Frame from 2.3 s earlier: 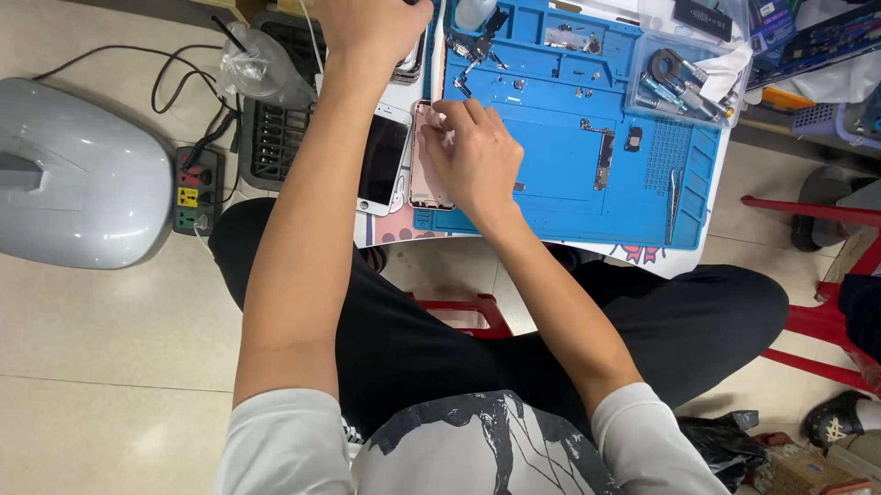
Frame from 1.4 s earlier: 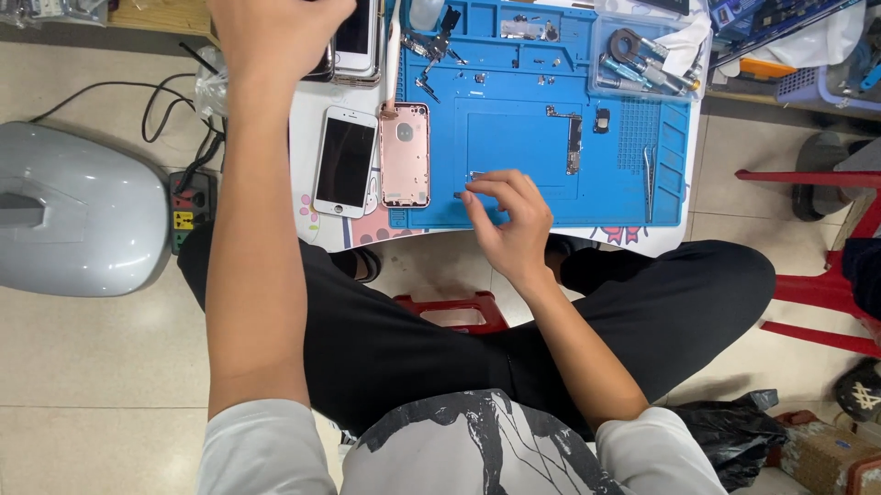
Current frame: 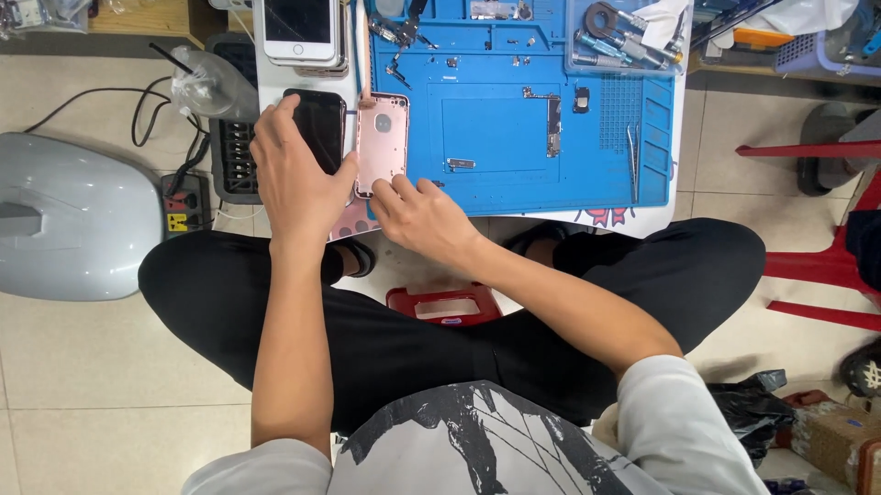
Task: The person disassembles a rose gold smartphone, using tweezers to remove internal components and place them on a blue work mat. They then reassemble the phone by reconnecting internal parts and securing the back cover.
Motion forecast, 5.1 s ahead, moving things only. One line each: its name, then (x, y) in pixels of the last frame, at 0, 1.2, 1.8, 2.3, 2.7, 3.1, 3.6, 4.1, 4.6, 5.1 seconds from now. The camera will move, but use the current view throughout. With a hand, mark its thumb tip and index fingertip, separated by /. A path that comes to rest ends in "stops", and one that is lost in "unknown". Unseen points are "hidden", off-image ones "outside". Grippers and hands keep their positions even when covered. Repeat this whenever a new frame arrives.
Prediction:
rose gold phone housing: (383, 144) (443, 174) (561, 77) (514, 113) (487, 129) (485, 133) (506, 203) (462, 175) (392, 105) (367, 105)
pink and white toothbrush: (363, 52) (385, 61) (366, 57) stops
left hand: (349, 159)/(292, 97) (399, 127)/(416, 104) (391, 121)/(377, 85) (425, 106)/(410, 76) (447, 99)/(458, 94) (457, 109)/(450, 87) (515, 179)/(523, 153) (479, 121)/(487, 104) (391, 44)/(389, 25) (330, 33)/(320, 18)
right hand: (387, 199)/(395, 207) (480, 200)/(484, 197) (614, 113)/(614, 113) (573, 125)/(572, 127) (549, 122)/(538, 123) (536, 114)/(539, 87) (528, 145)/(528, 128) (629, 96)/(626, 108) (627, 143)/(647, 140) (629, 151)/(643, 139)

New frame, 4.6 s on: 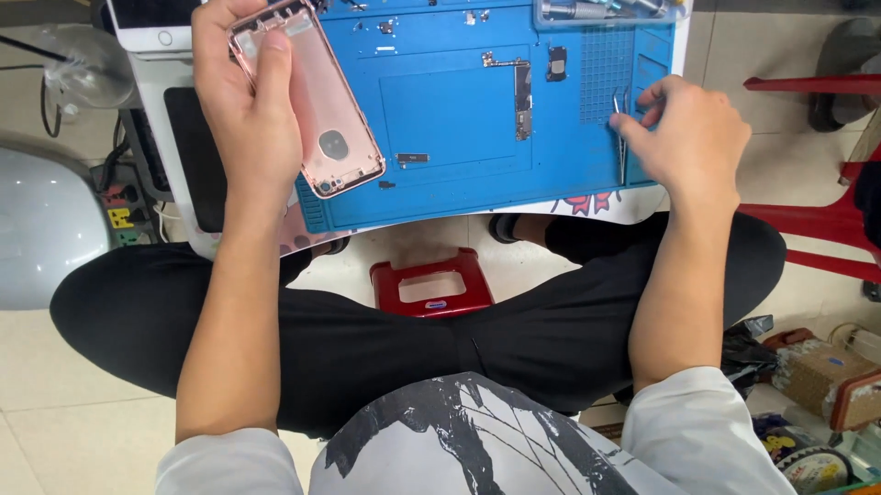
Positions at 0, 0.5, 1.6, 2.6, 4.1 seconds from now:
rose gold phone housing: (311, 99) (269, 107) (212, 113) (245, 108) (436, 228)
curved metal tweezers: (621, 135) (608, 144) (362, 74) (284, 37) (524, 153)
black charging port flex cable: outside outside outside outside (476, 174)
left hand: (274, 37)/(264, 10) (175, 32)/(155, 10) (166, 39)/outside (197, 46)/(171, 0) (475, 192)/(465, 203)
right hand: (614, 117)/(639, 111) (617, 124)/(635, 108) (429, 47)/(420, 35) outside (505, 145)/(506, 130)

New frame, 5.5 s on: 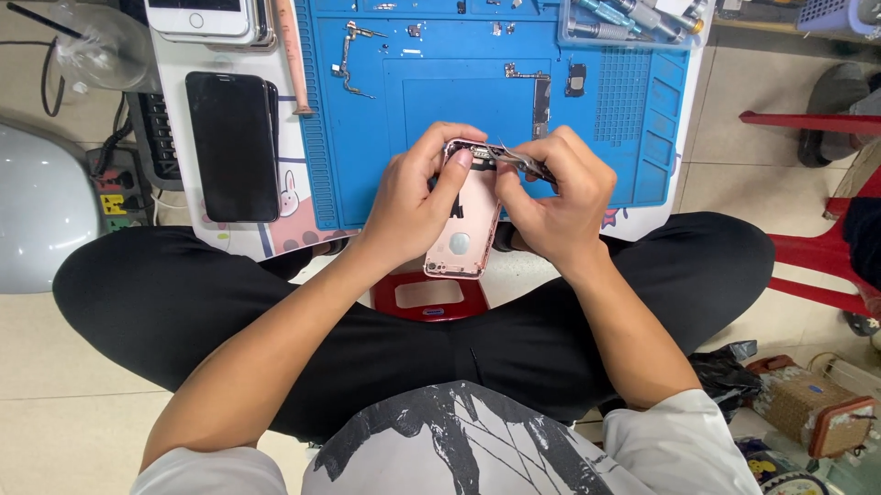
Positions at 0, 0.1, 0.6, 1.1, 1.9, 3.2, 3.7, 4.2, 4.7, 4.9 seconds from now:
rose gold phone housing: (465, 210) (463, 209) (467, 213) (463, 213) (460, 214) (483, 236) (481, 234) (476, 235) stops
black charging port flex cable: (475, 159) (474, 159) (474, 164) (472, 165) (455, 168) (469, 190) (469, 188) stops
left hand: (463, 157)/(484, 138) (463, 155)/(482, 141) (465, 156)/(487, 144) (463, 161)/(480, 148) (471, 167)/(474, 152) (476, 176)/(470, 163) stops
right hand: (506, 155)/(504, 158) (504, 155)/(503, 158) (485, 165)/(496, 147) (485, 165)/(492, 153) (487, 165)/(485, 152) (498, 170)/(498, 155) (497, 172)/(490, 161) (500, 173)/(497, 168) (498, 171)/(491, 162) (499, 174)/(492, 170)

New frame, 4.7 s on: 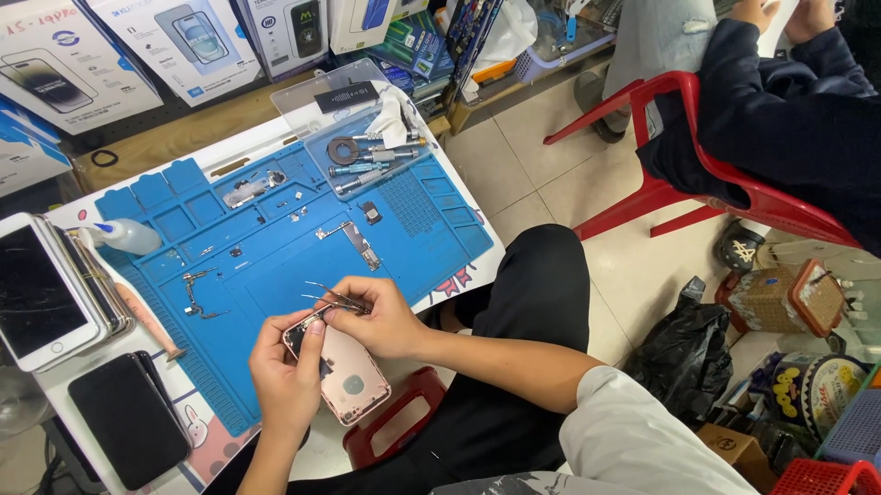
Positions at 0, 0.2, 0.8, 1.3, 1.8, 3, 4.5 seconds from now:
curved metal tweezers: (343, 301) (344, 301) (343, 302) (344, 300) (345, 301) (346, 300) (358, 292)
right hand: (325, 311)/(319, 307) (328, 312)/(323, 311) (328, 311)/(327, 313) (326, 315)/(325, 312) (328, 316)/(326, 314) (327, 314)/(330, 314) (341, 306)/(343, 307)

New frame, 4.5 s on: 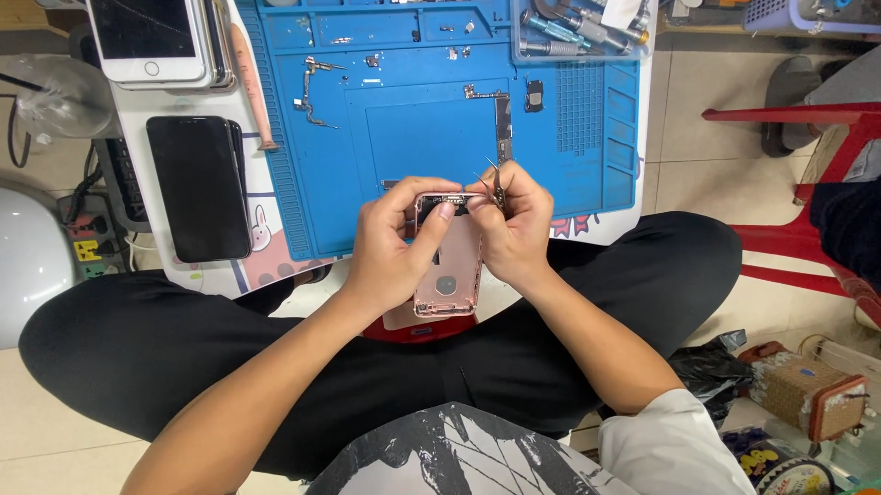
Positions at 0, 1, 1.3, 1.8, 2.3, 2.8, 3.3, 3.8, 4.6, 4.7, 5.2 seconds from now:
rose gold phone housing: (449, 254) (448, 253) (446, 252) (442, 248) (438, 256) (444, 256) (443, 258) (438, 254) (434, 244) (433, 244) (424, 245)
curved metal tweezers: (497, 188) (498, 189) (498, 190) (492, 187) (485, 193) (483, 170) (483, 185) stops
black charging port flex cable: (440, 208) (448, 208) (448, 208) (441, 204) (436, 207) (433, 204) (437, 210) (433, 210) (434, 198) (433, 198) (419, 197)
left hand: (444, 204)/(458, 188) (432, 205)/(451, 184) (436, 202)/(454, 189) (428, 191)/(452, 182) (416, 191)/(443, 180) (426, 191)/(444, 179) (428, 194)/(447, 184) (428, 191)/(450, 187) (423, 181)/(444, 178) (423, 181)/(444, 178) (436, 196)/(440, 179)
right hand: (471, 194)/(470, 195) (467, 199)/(475, 198) (467, 199)/(475, 198) (463, 199)/(472, 195) (455, 197)/(463, 194) (452, 191)/(455, 189) (456, 200)/(461, 195) (450, 203)/(460, 201) (453, 192)/(457, 196) (451, 192)/(454, 191) (451, 195)/(450, 192)

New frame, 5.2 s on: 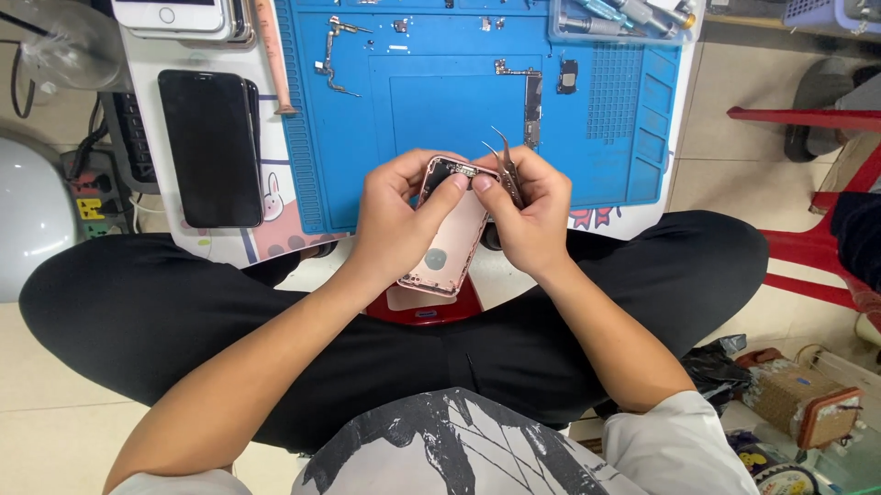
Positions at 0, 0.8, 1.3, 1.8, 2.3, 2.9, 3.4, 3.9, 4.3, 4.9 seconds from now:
rose gold phone housing: (445, 226) (453, 234) (451, 231) (447, 236) (459, 238) (451, 236) (436, 212) (432, 203) (437, 199) (424, 200)
curved metal tweezers: (507, 168) (509, 170) (506, 179) (500, 186) (522, 180) (503, 178) (534, 2) outside (468, 137) (448, 140)
black charging port flex cable: (443, 175) (453, 187) (450, 176) (455, 183) (465, 184) (456, 180) (438, 153) (433, 147) stops
left hand: (463, 174)/(467, 157) (470, 187)/(482, 167) (461, 177)/(464, 165) (454, 177)/(457, 190) (462, 172)/(481, 182) (445, 165)/(461, 190) (418, 148)/(433, 111) (411, 145)/(427, 135) (409, 152)/(408, 109) (411, 142)/(426, 121)
right hand: (476, 175)/(475, 172) (481, 183)/(487, 187) (477, 177)/(478, 169) (477, 179)/(469, 172) (491, 174)/(485, 165) (478, 174)/(477, 157) (525, 5)/outside outside (465, 135)/(454, 126) (464, 142)/(447, 141)

